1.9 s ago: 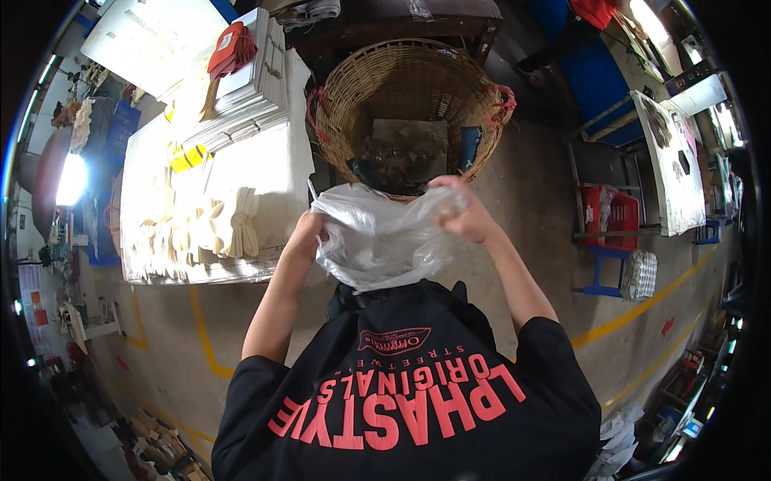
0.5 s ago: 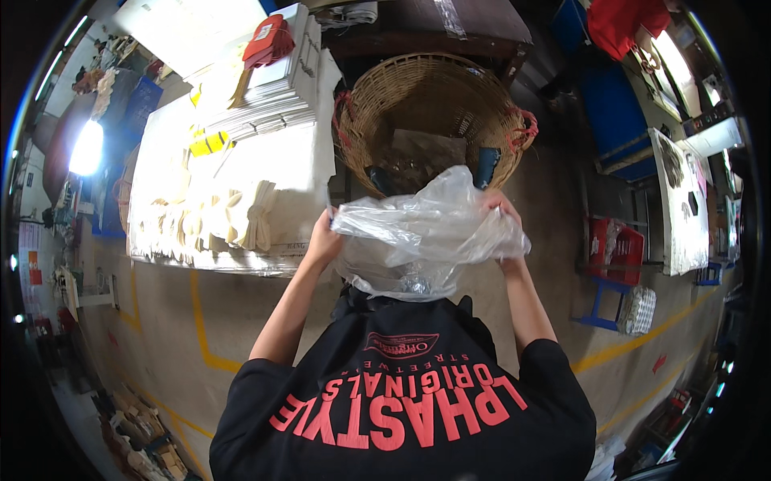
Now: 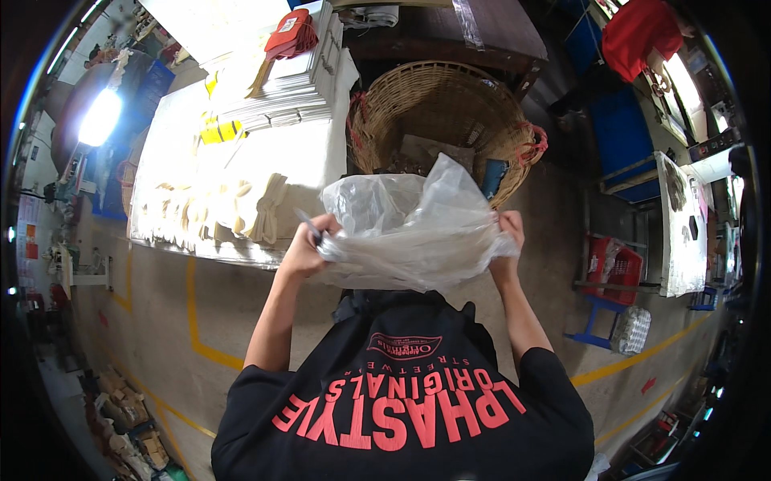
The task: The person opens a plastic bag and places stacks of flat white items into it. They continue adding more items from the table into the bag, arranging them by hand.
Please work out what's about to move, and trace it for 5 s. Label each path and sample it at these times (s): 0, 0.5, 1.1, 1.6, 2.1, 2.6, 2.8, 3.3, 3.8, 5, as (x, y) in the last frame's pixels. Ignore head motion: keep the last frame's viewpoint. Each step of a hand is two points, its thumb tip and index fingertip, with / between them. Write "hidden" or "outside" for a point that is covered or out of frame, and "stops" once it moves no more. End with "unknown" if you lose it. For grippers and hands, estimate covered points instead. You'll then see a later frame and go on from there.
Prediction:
clear plastic bag: (410, 231) (370, 231) (215, 238) (210, 292) (166, 273) (186, 181) (215, 163) (231, 172) (222, 168) (284, 172)
blue ballpoint pen: (310, 226) (267, 236) (153, 310) (158, 327) (117, 288) (181, 97) (234, 99) (230, 153) (246, 184) (216, 204)
stack of flat white cutouts: (267, 208) (267, 208) (267, 210) (267, 212) (287, 204) (396, 131) (429, 118) (324, 149) (293, 114) (285, 149)
left hand: (346, 248)/(332, 236) (292, 231)/(293, 233) (168, 321)/(182, 305) (173, 326)/(183, 321) (134, 290)/(144, 277) (193, 144)/(197, 135) (231, 146)/(227, 133) (230, 177)/(229, 171) (237, 207)/(230, 202) (228, 204)/(248, 210)
right hand: (490, 222)/(492, 222) (458, 201)/(449, 182) (281, 192)/(271, 159) (285, 196)/(264, 187) (306, 195)/(299, 172) (375, 150)/(385, 131) (409, 139)/(411, 123) (321, 169)/(318, 164) (277, 168)/(286, 132) (286, 143)/(297, 119)

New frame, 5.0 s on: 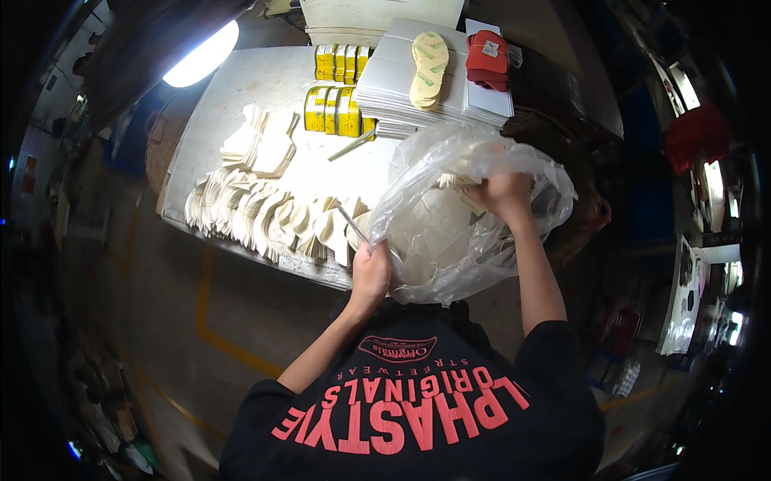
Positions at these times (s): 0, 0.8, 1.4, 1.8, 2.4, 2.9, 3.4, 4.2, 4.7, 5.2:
clear plastic bag: (464, 216) (437, 218) (459, 213) (460, 210) (461, 211) (461, 211) (462, 210) (426, 231) (431, 221) (411, 220)
blue ballpoint pen: (352, 224) (360, 222) hidden hidden hidden hidden hidden hidden (345, 234) (298, 235)
stack of flat white cutouts: (464, 189) (425, 184) (421, 191) stops
thick stack of flat white cutouts: (340, 228) (340, 228) (340, 228) (344, 237) (345, 243) (345, 240) (341, 240) (440, 173) (446, 234) (440, 217)
left hand: (378, 230)/(396, 240) (388, 236)/(393, 233) (427, 244)/(432, 251) (431, 249)/(437, 259) (430, 254)/(438, 259) (431, 249)/(430, 247) (431, 254)/(431, 259) (388, 242)/(397, 239) (371, 247)/(372, 230) (331, 248)/(330, 231)
right hand: (461, 180)/(475, 158) (439, 192)/(448, 165) (373, 220)/(329, 232) (380, 232)/(323, 245) (379, 235)/(331, 236) (367, 241)/(319, 244) (375, 237)/(331, 236) (441, 186)/(453, 119) (447, 237)/(434, 209) (439, 217)/(436, 193)

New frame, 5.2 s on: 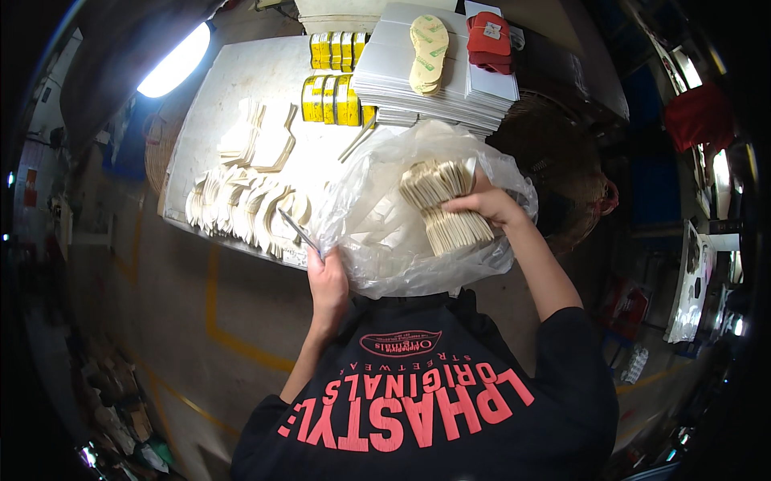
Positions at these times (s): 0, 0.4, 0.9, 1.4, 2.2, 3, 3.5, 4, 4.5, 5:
clear plastic bag: (416, 210) (428, 218) (413, 217) (425, 211) (409, 205) (408, 208) (408, 205) (408, 206) (391, 209) (397, 205)
blue ballpoint pen: (300, 231) (327, 230) (323, 225) (318, 210) (310, 247) hidden hidden (328, 155) stops
stack of flat white cutouts: (425, 182) (425, 182) (435, 180) (443, 179) (441, 170) (444, 159) (441, 156) (427, 145) stops
thick stack of flat white cutouts: (446, 207) (443, 226) (385, 217) stops
left hand: (334, 242)/(333, 225) (357, 241)/(356, 223) (354, 242)/(347, 225) (340, 230)/(323, 226) (307, 221)/(322, 207) (307, 161)/(313, 157) (318, 157)/(318, 146) (373, 278)/(387, 268) (382, 278)/(377, 265) (388, 278)/(382, 277)
right hand: (444, 206)/(440, 181) (440, 241)/(436, 191) (384, 244)/(380, 187) (422, 162)/(441, 156) (426, 167)/(432, 134) (422, 161)/(432, 134) (416, 150)/(428, 124) (402, 230)/(403, 215) (358, 261)/(370, 263) (380, 210)/(379, 205)

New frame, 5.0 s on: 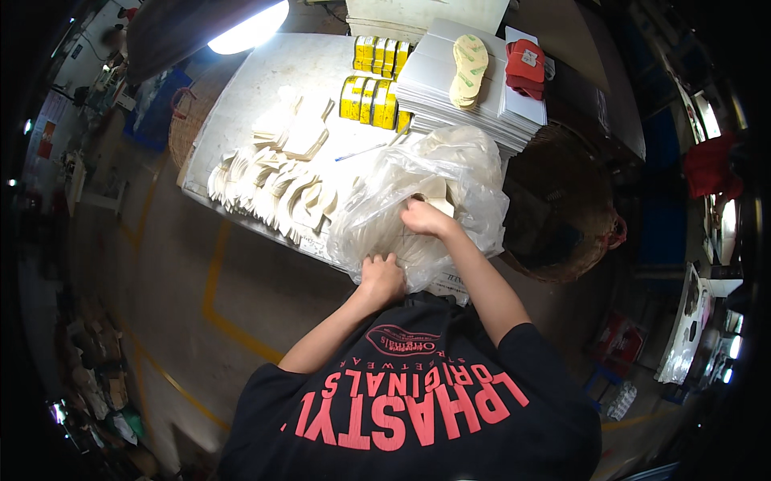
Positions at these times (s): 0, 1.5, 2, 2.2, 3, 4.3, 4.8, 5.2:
stack of flat white cutouts: hidden (341, 197) (337, 203) (331, 197) (289, 216) (416, 236) (412, 229) (409, 229)
left hand: (400, 279)/(393, 279) (349, 211)/(307, 187) (346, 216)/(315, 191) (344, 211)/(326, 194) (296, 225)/(290, 204) (387, 232)/(385, 236) (347, 208)/(338, 198) (342, 216)/(311, 202)
right hand: (402, 212)/(401, 209) (424, 252)/(422, 242) (423, 257)/(421, 247) (423, 258)/(420, 248) (422, 255)/(418, 246) (435, 239)/(427, 243) (434, 243)/(442, 231) (419, 246)/(419, 227)

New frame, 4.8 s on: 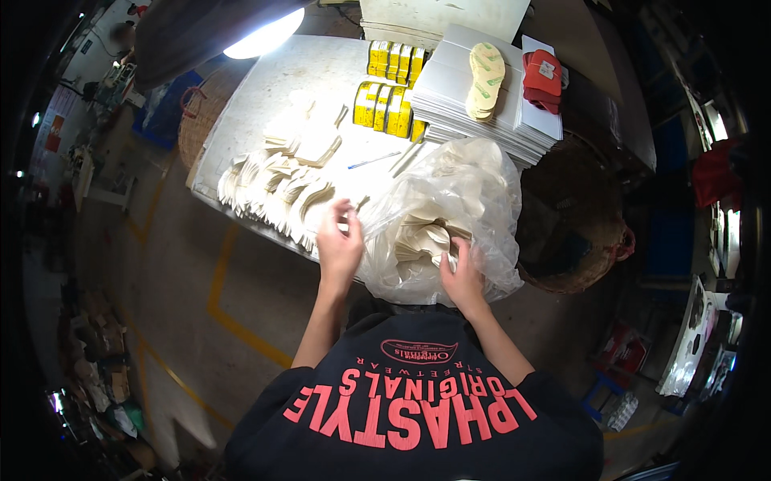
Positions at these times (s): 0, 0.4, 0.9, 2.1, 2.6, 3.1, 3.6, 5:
stack of flat white cutouts: (424, 240) (421, 241) (423, 244) (415, 228) stops
small stack of flat white cutouts: (336, 213) (335, 212) (327, 222) (428, 243) (429, 240) (426, 237) (430, 240) (419, 258)
left hand: (359, 219)/(351, 208) (353, 224)/(322, 209) (335, 228)/(326, 218) (405, 242)/(399, 242) (397, 232)/(392, 247) (403, 243)/(397, 227) (411, 257)/(407, 231) (404, 300)/(405, 287)
right hand: (446, 254)/(454, 243) (430, 257)/(431, 239) (446, 250)/(439, 240) (436, 239)/(436, 234) (443, 239)/(441, 232) (436, 244)/(451, 233) (433, 263)/(449, 245) (425, 283)/(422, 258)

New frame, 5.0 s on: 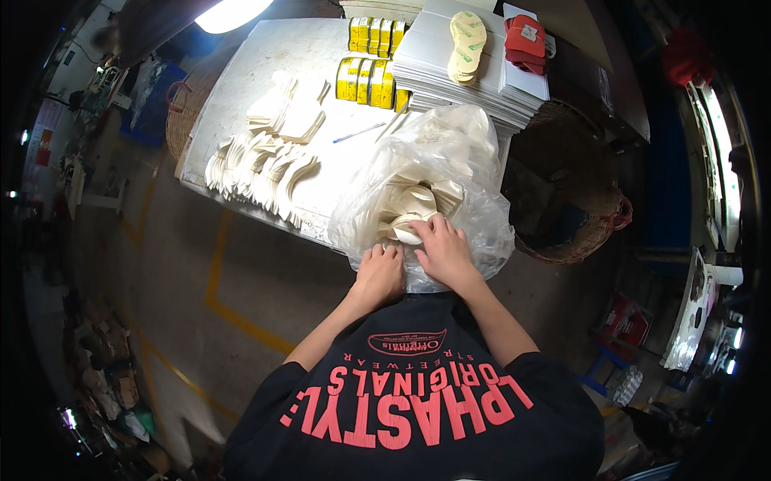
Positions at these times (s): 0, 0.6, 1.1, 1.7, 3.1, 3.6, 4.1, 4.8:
small stack of flat white cutouts: (410, 226) (412, 212) (407, 211) (409, 195) (404, 203) (406, 202) stops
left hand: (398, 273)/(398, 259) (398, 282)/(398, 268) (398, 282)/(405, 261) (400, 281)/(411, 257) (382, 244)/(384, 220) (400, 252)/(399, 236) (403, 266)/(395, 245) (397, 251)/(404, 234)
right hand: (418, 253)/(413, 227) (420, 206)/(427, 199) (417, 210)/(423, 194) (417, 203)/(431, 183) (415, 215)/(420, 190) (410, 233)/(409, 219) (384, 231)/(398, 224) (410, 254)/(408, 246)

